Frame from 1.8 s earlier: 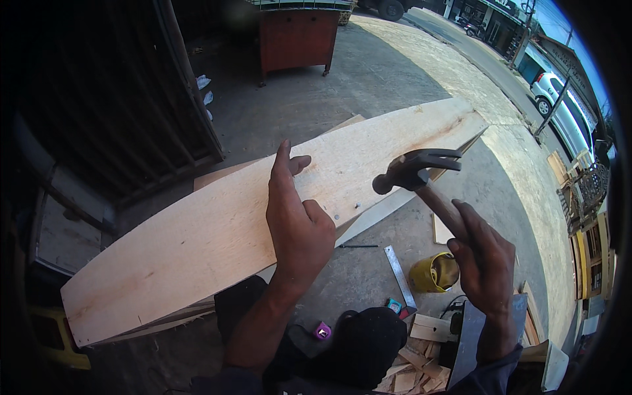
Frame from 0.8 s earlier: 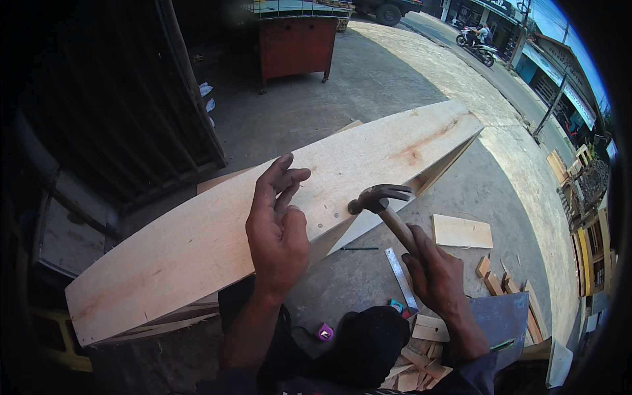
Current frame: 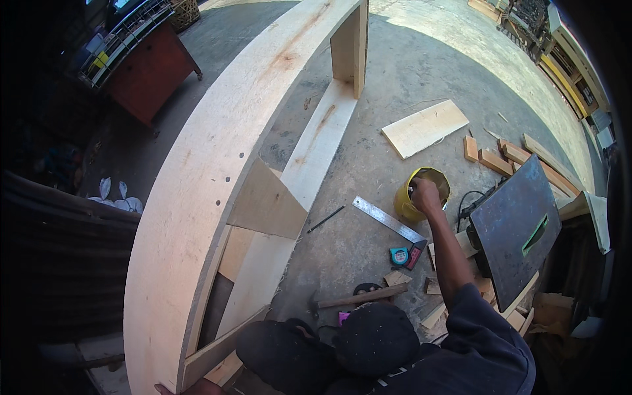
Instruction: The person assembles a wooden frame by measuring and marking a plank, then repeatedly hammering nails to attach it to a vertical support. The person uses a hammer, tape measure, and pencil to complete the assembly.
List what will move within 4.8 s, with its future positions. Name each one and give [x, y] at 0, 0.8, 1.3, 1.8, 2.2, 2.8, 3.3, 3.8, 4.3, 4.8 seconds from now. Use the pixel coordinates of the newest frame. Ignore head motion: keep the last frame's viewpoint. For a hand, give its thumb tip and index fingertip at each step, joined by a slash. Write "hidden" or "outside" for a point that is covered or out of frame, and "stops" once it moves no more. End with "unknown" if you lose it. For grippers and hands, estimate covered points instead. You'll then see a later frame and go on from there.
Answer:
claw hammer with wooden handle: [363, 296] [363, 296] [363, 296] [354, 291] [346, 286] [231, 251] [205, 238] [196, 281] hidden [223, 267]
long wooden frame: [237, 188] [222, 224] [226, 216] stops
steel nail: hidden hidden hidden [262, 327] [161, 291] [168, 281] [173, 280] [185, 293] stops
left hand: [159, 386]/[149, 367] [213, 306]/[197, 294] [288, 336]/[265, 326] [275, 321]/[262, 306] [169, 273]/[165, 267] [183, 273]/[178, 266] [188, 272]/[183, 265] [163, 298]/[135, 270] [166, 298]/[134, 272] [167, 300]/[132, 275]
right hand: [415, 188]/[413, 186] [403, 197]/[399, 196] [404, 203]/[406, 200] [340, 297]/[337, 285] [365, 295]/[367, 281] [303, 292]/[246, 248] [297, 280]/[224, 239] [289, 294]/[218, 215] [268, 279]/[235, 80] [297, 285]/[247, 234]

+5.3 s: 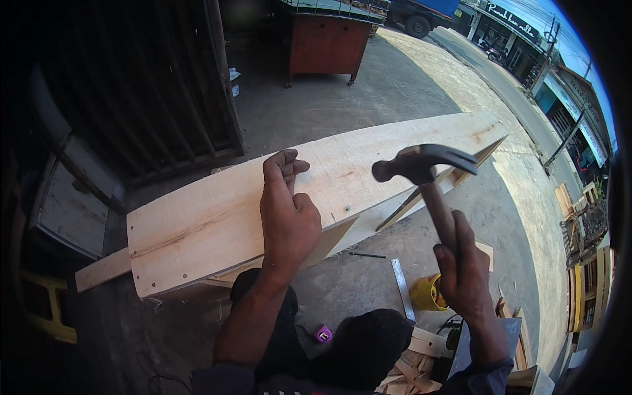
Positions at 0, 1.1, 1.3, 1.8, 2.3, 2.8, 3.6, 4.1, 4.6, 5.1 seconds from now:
claw hammer with wooden handle: [436, 207] [350, 305] [350, 305] [350, 305] [350, 305] [350, 305] [340, 307] [335, 309] [384, 270] [404, 203]
steel nail: hidden hidden hidden hidden hidden hidden [400, 277] [309, 207] [318, 206] [320, 210]
left hand: [297, 200]/[292, 155] [299, 229]/[308, 189] [301, 229]/[311, 189] [299, 238]/[312, 192] [299, 240]/[312, 194] [299, 241]/[313, 194] [377, 294]/[387, 272] [311, 215]/[301, 209] [317, 215]/[306, 205] [323, 218]/[316, 207]
right hand: [452, 252]/[468, 208] [387, 309]/[386, 306] [425, 284]/[426, 286] [412, 296]/[419, 287] [406, 301]/[411, 290] [408, 310]/[412, 304] [414, 276]/[409, 275] [331, 317]/[328, 305] [394, 294]/[395, 269] [427, 248]/[435, 196]

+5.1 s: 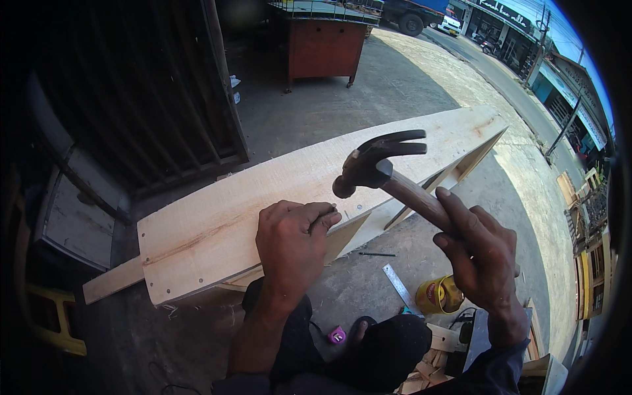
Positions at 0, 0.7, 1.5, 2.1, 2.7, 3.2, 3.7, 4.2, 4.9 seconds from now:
claw hammer with wooden handle: [415, 197] [572, 187] [436, 200] [424, 252] [397, 329] [404, 329] stops
long wooden frame: [331, 188] [331, 188] [331, 188] [335, 184] [320, 202] [282, 222] [312, 218] [296, 210] [299, 190]
teal and pink tape measure: [407, 312] [407, 312] [407, 312] [407, 312] [407, 312] [403, 314] [379, 310] [274, 164] [274, 130]
left hand: [336, 217]/[329, 207] [282, 217]/[264, 163] [283, 217]/[252, 159] [304, 235]/[324, 185] [116, 293]/[111, 258] [76, 305]/[57, 279] [365, 301]/[353, 296] [289, 160]/[283, 133] [284, 136]/[282, 117]
right hand: [438, 240]/[444, 189] [482, 226]/[506, 168] [459, 236]/[470, 195] [417, 272]/[427, 248] [387, 341]/[392, 338] [396, 322]/[404, 312] [362, 326]/[365, 297] [363, 275]/[360, 263] [382, 266]/[382, 265]

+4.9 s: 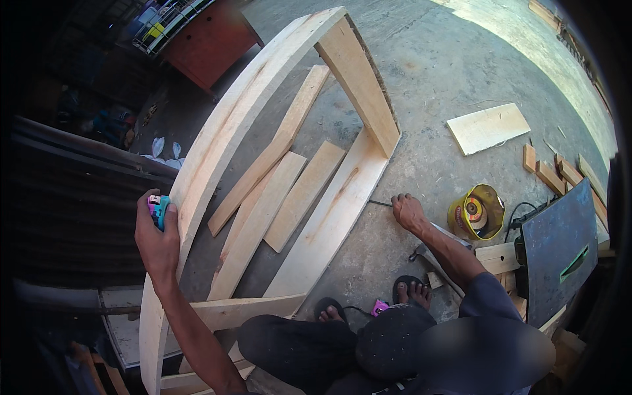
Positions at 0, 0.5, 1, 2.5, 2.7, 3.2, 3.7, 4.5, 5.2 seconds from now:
long wooden frame: [237, 217] [261, 219] stops
teal and pink tape measure: [158, 210] [261, 297] [173, 384] [185, 374] [185, 374] [184, 373] [183, 373] [252, 370] hidden
black pencil: [383, 204] [362, 239] outside [270, 77] [270, 99] [260, 96] [268, 100] [423, 244] [435, 318]
left hand: [169, 206]/[157, 192] [277, 281]/[232, 260] [182, 365]/[174, 359] [188, 363]/[184, 366] [188, 362]/[184, 367] [187, 363]/[183, 367] [184, 363]/[182, 364] [261, 366]/[256, 367] [343, 301]/[341, 301]
right hand: [398, 207]/[399, 205] [352, 256]/[350, 248] [357, 11]/[369, 24] [265, 132]/[301, 121] [266, 143]/[300, 134] [270, 151]/[299, 136] [272, 153]/[302, 138] [410, 216]/[404, 221] [426, 319]/[424, 322]

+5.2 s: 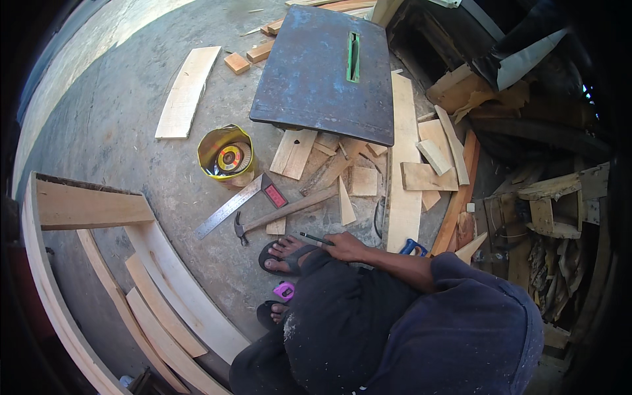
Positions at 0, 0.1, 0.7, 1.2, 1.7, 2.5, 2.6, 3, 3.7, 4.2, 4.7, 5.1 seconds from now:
teal and pink tape measure: hidden hidden hidden hidden hidden [266, 288] [271, 287] [278, 283] [278, 290] [267, 288] [258, 283] [258, 283]
black pencil: [319, 240] [337, 239] [404, 237] [456, 254] [453, 172] [407, 211] [411, 208] [383, 200] [300, 135] [281, 215] [270, 234] [269, 234]
tapered pale wood offcut: [472, 247] [472, 247] [472, 247] [442, 253] [476, 188] stops
short pale plank with bark edge: [452, 144] [452, 144] [452, 144] [452, 144] [453, 143] [465, 169] stops
left hand: [264, 322]/[265, 322] [264, 309]/[265, 309] [278, 265]/[278, 265] [274, 258]/[274, 259] [266, 266]/[264, 267] [259, 281]/[261, 283] [267, 278]/[265, 280] [276, 273]/[275, 274] [274, 278]/[277, 280] [265, 281]/[263, 279] [204, 387]/[199, 354] outside
right hand: [320, 247]/[325, 246] [337, 246]/[342, 247] [404, 247]/[406, 247] [448, 253]/[450, 256] [452, 184]/[465, 176] [404, 216]/[412, 216] [403, 215]/[413, 212] [383, 212]/[389, 212] [296, 156]/[316, 136] [286, 220]/[282, 211] [276, 237]/[277, 231] [275, 236]/[276, 230]

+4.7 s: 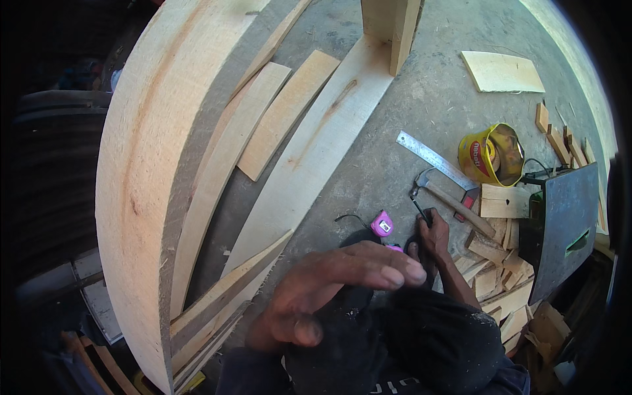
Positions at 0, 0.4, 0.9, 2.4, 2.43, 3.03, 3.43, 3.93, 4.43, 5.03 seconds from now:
claw hammer with wooden handle: [454, 204] [454, 204] [454, 204] [454, 204] [454, 204] [454, 204] [454, 204] [446, 196] [438, 197] [428, 209]
black pencil: [421, 210] [420, 209] [423, 209] [520, 294] [519, 293] [538, 306] [467, 363] hidden hidden [439, 308]
left hand: [364, 309]/[406, 267] outside/[465, 379] outside [527, 182]/[518, 169] [531, 173]/[518, 164] [547, 202]/[535, 202] [490, 204]/[478, 197] [444, 212]/[436, 205] [452, 204]/[444, 193] [473, 69]/[457, 47]
right hand: [421, 218]/[425, 216] [421, 217]/[426, 215] [422, 216]/[427, 215] [520, 287]/[514, 279] [520, 284]/[513, 280] [537, 303]/[533, 298] [459, 357]/[466, 370] [478, 355]/[472, 354] [436, 290]/[444, 279] [433, 311]/[432, 316]

